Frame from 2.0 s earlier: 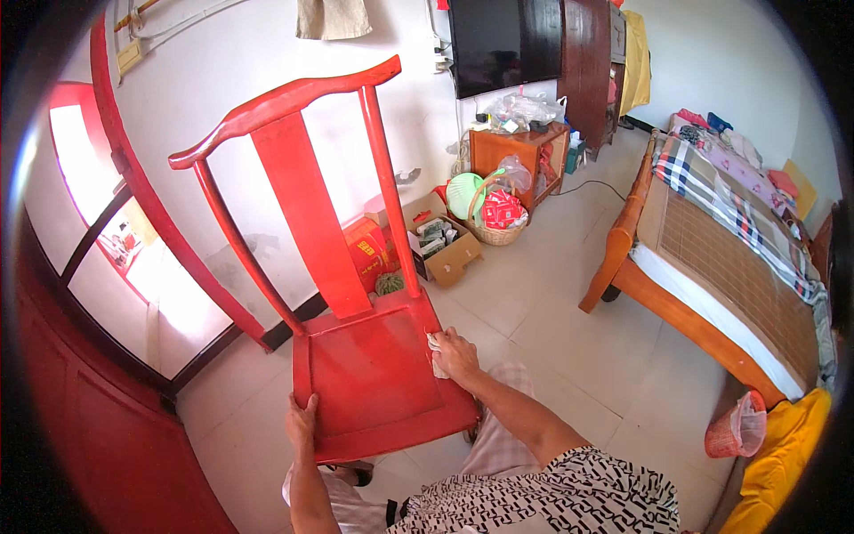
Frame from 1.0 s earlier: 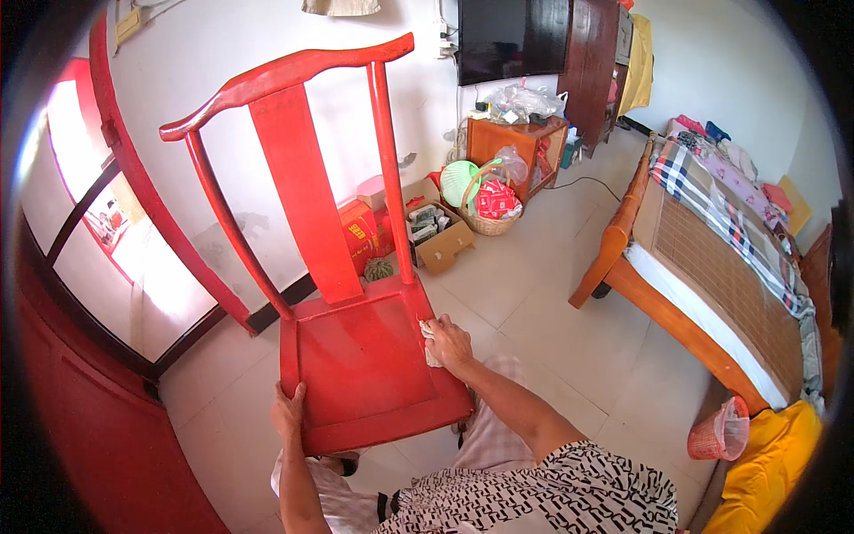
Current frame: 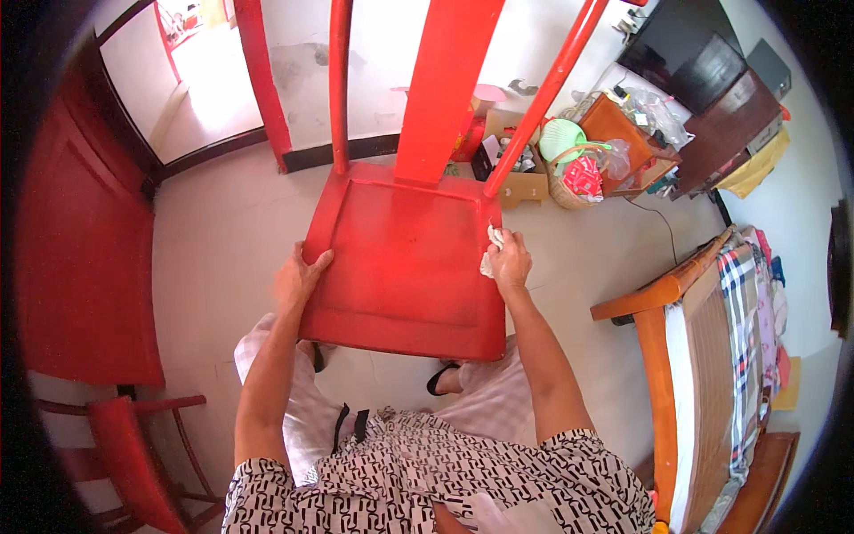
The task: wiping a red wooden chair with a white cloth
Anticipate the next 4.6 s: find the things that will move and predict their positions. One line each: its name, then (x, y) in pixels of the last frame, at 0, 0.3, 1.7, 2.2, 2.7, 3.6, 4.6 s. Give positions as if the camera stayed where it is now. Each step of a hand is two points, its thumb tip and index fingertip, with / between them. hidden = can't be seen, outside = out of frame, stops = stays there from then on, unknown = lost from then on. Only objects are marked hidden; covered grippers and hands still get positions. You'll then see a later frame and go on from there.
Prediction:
white cloth: (492, 251) (502, 235) (481, 212) (483, 211) (483, 224) (480, 213) (475, 209)
left hand: (331, 254)/(301, 243) (342, 259)/(313, 251) (356, 257)/(311, 232) stops
right hand: (494, 246)/(500, 232) (504, 229)/(509, 216) (480, 207)/(474, 187) (483, 202)/(485, 191) (483, 218)/(484, 197) (480, 204)/(478, 187) (476, 197)/(483, 192)

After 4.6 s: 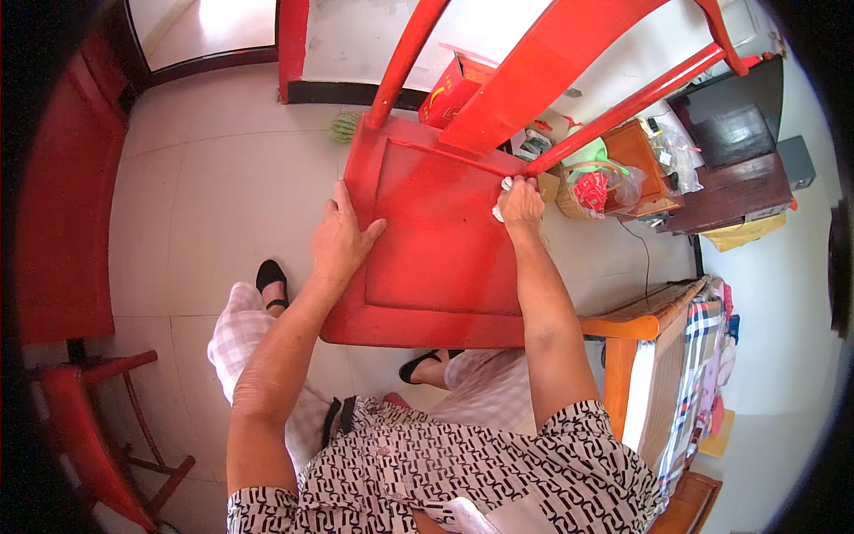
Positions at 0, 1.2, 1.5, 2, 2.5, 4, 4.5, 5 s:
white cloth: (503, 199) (504, 199) (508, 200) (449, 187) (396, 264) (465, 273) (464, 271) (453, 268)
left hand: (380, 221)/(335, 182) (382, 223)/(335, 182) (382, 225)/(337, 184) (381, 207)/(337, 179) (380, 193)/(339, 178) outside/(510, 526) outside outside
right hand: (509, 188)/(515, 185) (508, 183)/(516, 183) (510, 178)/(520, 181) (445, 167)/(459, 163) (376, 259)/(380, 231) (456, 267)/(469, 243) stops

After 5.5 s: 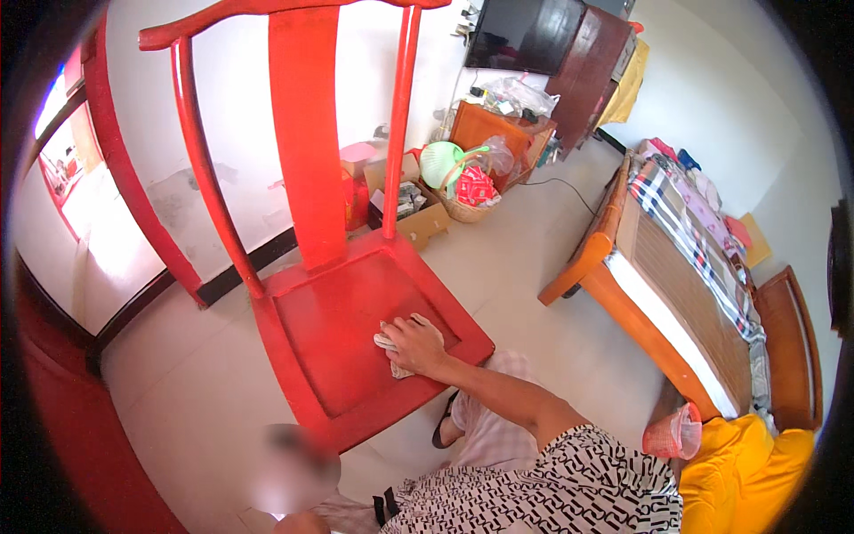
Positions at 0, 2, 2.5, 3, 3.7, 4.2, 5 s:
white cloth: (396, 347) (397, 345) (392, 346) (391, 347) (384, 349) (391, 295) (404, 312)
left hand: outside outside outside outside (273, 345)/(246, 326) (283, 343)/(254, 329) (284, 341)/(253, 326)
right hand: (390, 351)/(384, 327) (386, 349)/(384, 328) (385, 350)/(382, 328) (383, 352)/(381, 329) (383, 352)/(378, 327) (386, 286)/(388, 276) (403, 306)/(406, 293)

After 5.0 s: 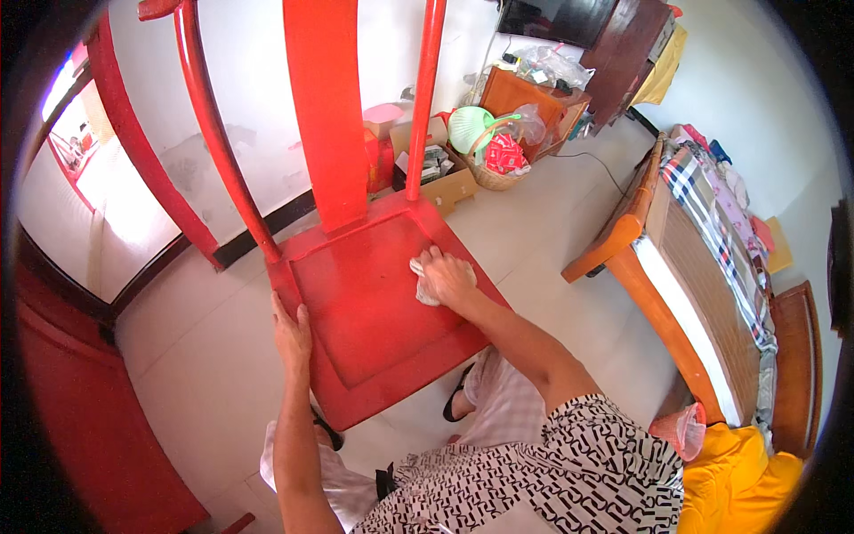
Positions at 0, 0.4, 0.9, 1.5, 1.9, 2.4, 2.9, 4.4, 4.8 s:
white cloth: (427, 280) (439, 309) (440, 302) (444, 305) (361, 344) (348, 283) (389, 236) (398, 334) (436, 351)
left hand: (302, 306)/(271, 290) (300, 303)/(274, 290) (291, 306)/(282, 317) (291, 309)/(287, 317) (289, 310)/(289, 318) (296, 311)/(293, 320) (297, 313)/(292, 323) (299, 310)/(293, 318) (297, 307)/(290, 315)
right hand: (426, 274)/(431, 261) (435, 313)/(436, 294) (429, 305)/(434, 290) (431, 304)/(435, 288) (346, 356)/(334, 331) (332, 282)/(328, 260) (378, 226)/(383, 209) (384, 341)/(375, 320) (431, 365)/(425, 339)

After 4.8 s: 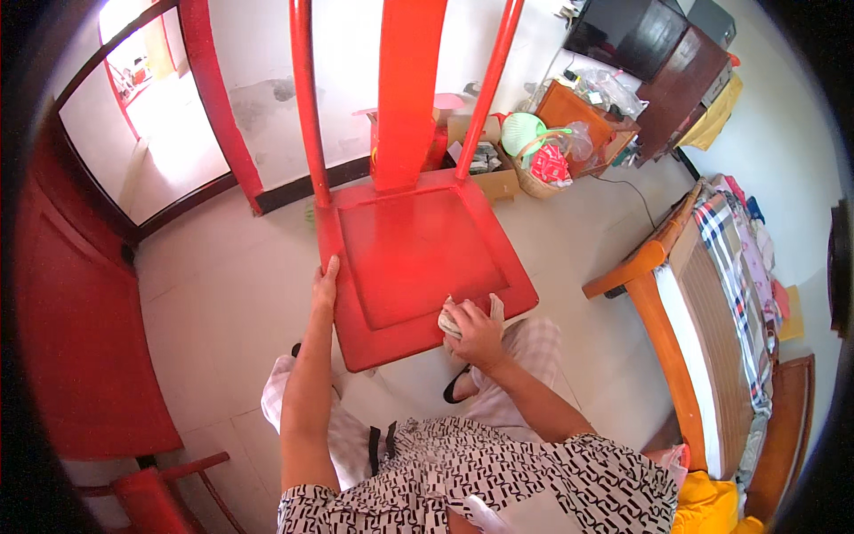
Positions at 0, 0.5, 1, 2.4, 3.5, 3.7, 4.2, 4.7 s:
white cloth: (458, 319) (478, 303) (488, 279) (332, 272) (317, 264) stops
left hand: (334, 254)/(322, 265) (347, 254)/(341, 262) (381, 264)/(360, 269) (310, 251)/(315, 251) (315, 244)/(306, 245) (316, 242)/(310, 245) (312, 244)/(310, 249) (310, 245)/(311, 249)
right hand: (450, 333)/(449, 305) (468, 308)/(471, 281) (486, 275)/(490, 259) (379, 324)/(370, 278) (419, 368)/(400, 337) (420, 366)/(402, 336) unknown

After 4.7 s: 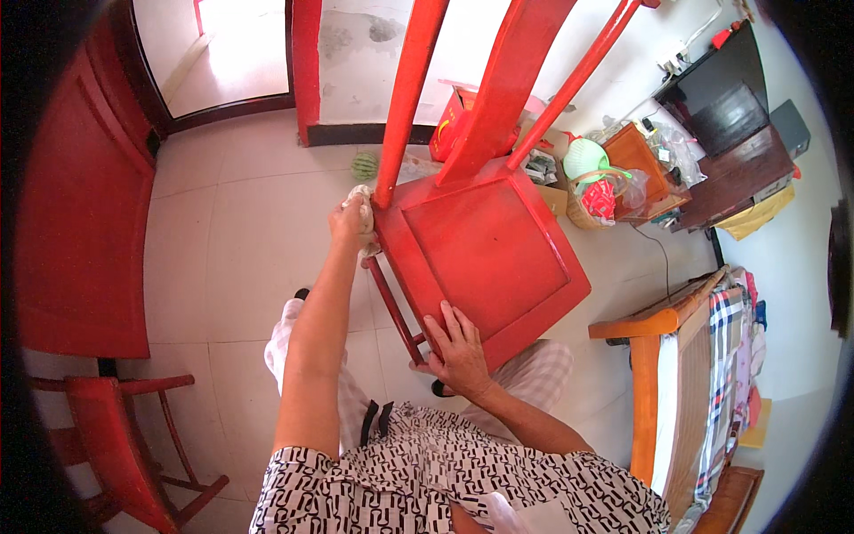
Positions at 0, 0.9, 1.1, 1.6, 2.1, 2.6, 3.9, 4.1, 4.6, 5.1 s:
white cloth: (363, 218) (369, 230) (368, 233) (373, 243) (373, 241) stops
left hand: (357, 194)/(356, 197) (353, 206)/(362, 214) (358, 210)/(365, 220) (366, 217)/(369, 229) stops

